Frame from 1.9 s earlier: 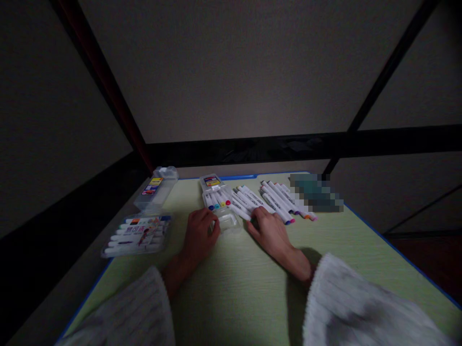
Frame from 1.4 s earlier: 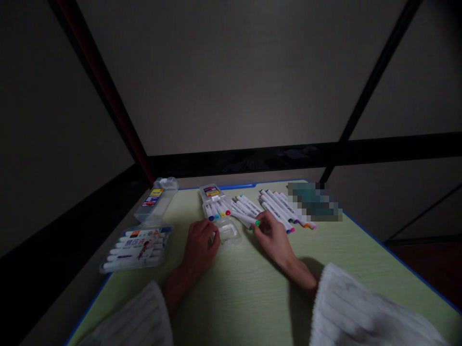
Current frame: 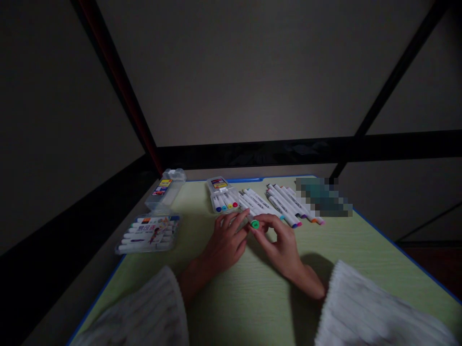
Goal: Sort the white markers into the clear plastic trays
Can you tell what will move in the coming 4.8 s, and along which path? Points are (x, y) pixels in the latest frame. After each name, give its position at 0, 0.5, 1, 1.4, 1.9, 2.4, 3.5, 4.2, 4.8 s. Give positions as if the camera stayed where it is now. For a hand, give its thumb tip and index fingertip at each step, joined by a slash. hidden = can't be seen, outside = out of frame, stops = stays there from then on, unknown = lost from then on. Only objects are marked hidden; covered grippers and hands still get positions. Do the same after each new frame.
white marker with green end: (248, 218) (249, 222) (247, 225) (246, 225) (239, 216) (236, 212) (235, 204) (234, 201) (235, 199)
left hand: (245, 239)/(253, 229) (240, 235)/(251, 229) (241, 232)/(246, 229) (240, 230)/(242, 230) (231, 227)/(238, 223) (231, 226)/(237, 218) (227, 227)/(238, 212) (232, 225)/(238, 203) (233, 225)/(235, 201)
right hand: (253, 228)/(253, 224) (254, 234)/(245, 219) (254, 238)/(244, 221) (253, 239)/(243, 220) (250, 240)/(242, 220) (250, 236)/(242, 217) (245, 236)/(240, 210) (244, 238)/(239, 207) (243, 237)/(241, 205)

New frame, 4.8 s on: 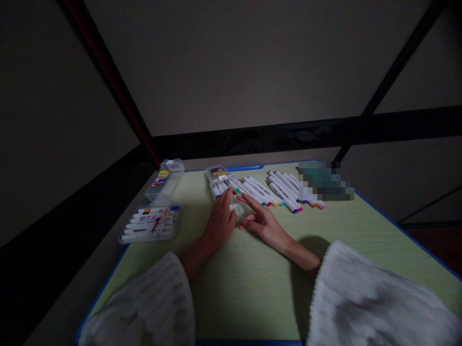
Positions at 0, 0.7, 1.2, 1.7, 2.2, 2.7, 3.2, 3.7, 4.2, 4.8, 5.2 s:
left hand: (232, 211)/(234, 188) (233, 211)/(233, 188) (232, 211)/(234, 187) (232, 215)/(234, 193) (233, 215)/(234, 193) (234, 215)/(234, 190) (238, 214)/(237, 191) (237, 214)/(235, 190) (234, 213)/(235, 192) (227, 211)/(235, 205) (227, 211)/(235, 207)
right hand: (242, 223)/(240, 191) (242, 223)/(237, 194) (247, 223)/(238, 219) (245, 228)/(244, 233) (245, 228)/(246, 234) (245, 228)/(245, 235) (245, 228)/(245, 234) (245, 228)/(244, 235) (244, 229)/(243, 234) stops

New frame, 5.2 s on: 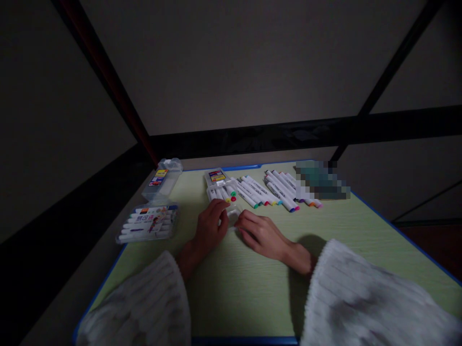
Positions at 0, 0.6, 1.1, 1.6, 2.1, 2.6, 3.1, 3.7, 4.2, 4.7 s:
right hand: (241, 230)/(237, 232) (241, 230)/(237, 232) (251, 220)/(247, 220) (256, 214)/(253, 214) (289, 198)/(290, 198) (288, 203)/(294, 204) (290, 205)/(296, 207) (289, 198)/(292, 195) (286, 192)/(283, 185) (280, 188)/(278, 181)

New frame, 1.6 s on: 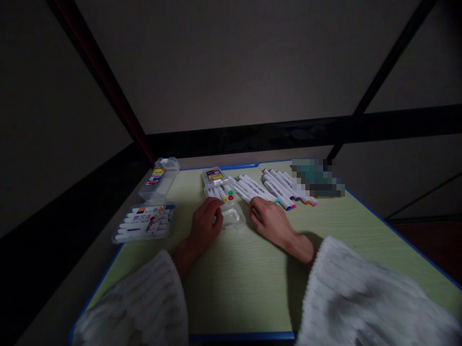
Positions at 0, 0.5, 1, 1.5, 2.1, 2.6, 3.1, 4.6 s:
white marker with pink end: (279, 191) (279, 191) (273, 189) (273, 189) (273, 188) (272, 186) (271, 185) hidden
right hand: (254, 212)/(250, 213) (286, 196)/(287, 196) (285, 201)/(291, 202) (287, 203)/(293, 205) (286, 196)/(289, 193) (284, 190)/(280, 184) (277, 186)/(275, 179) (271, 197)/(276, 191)

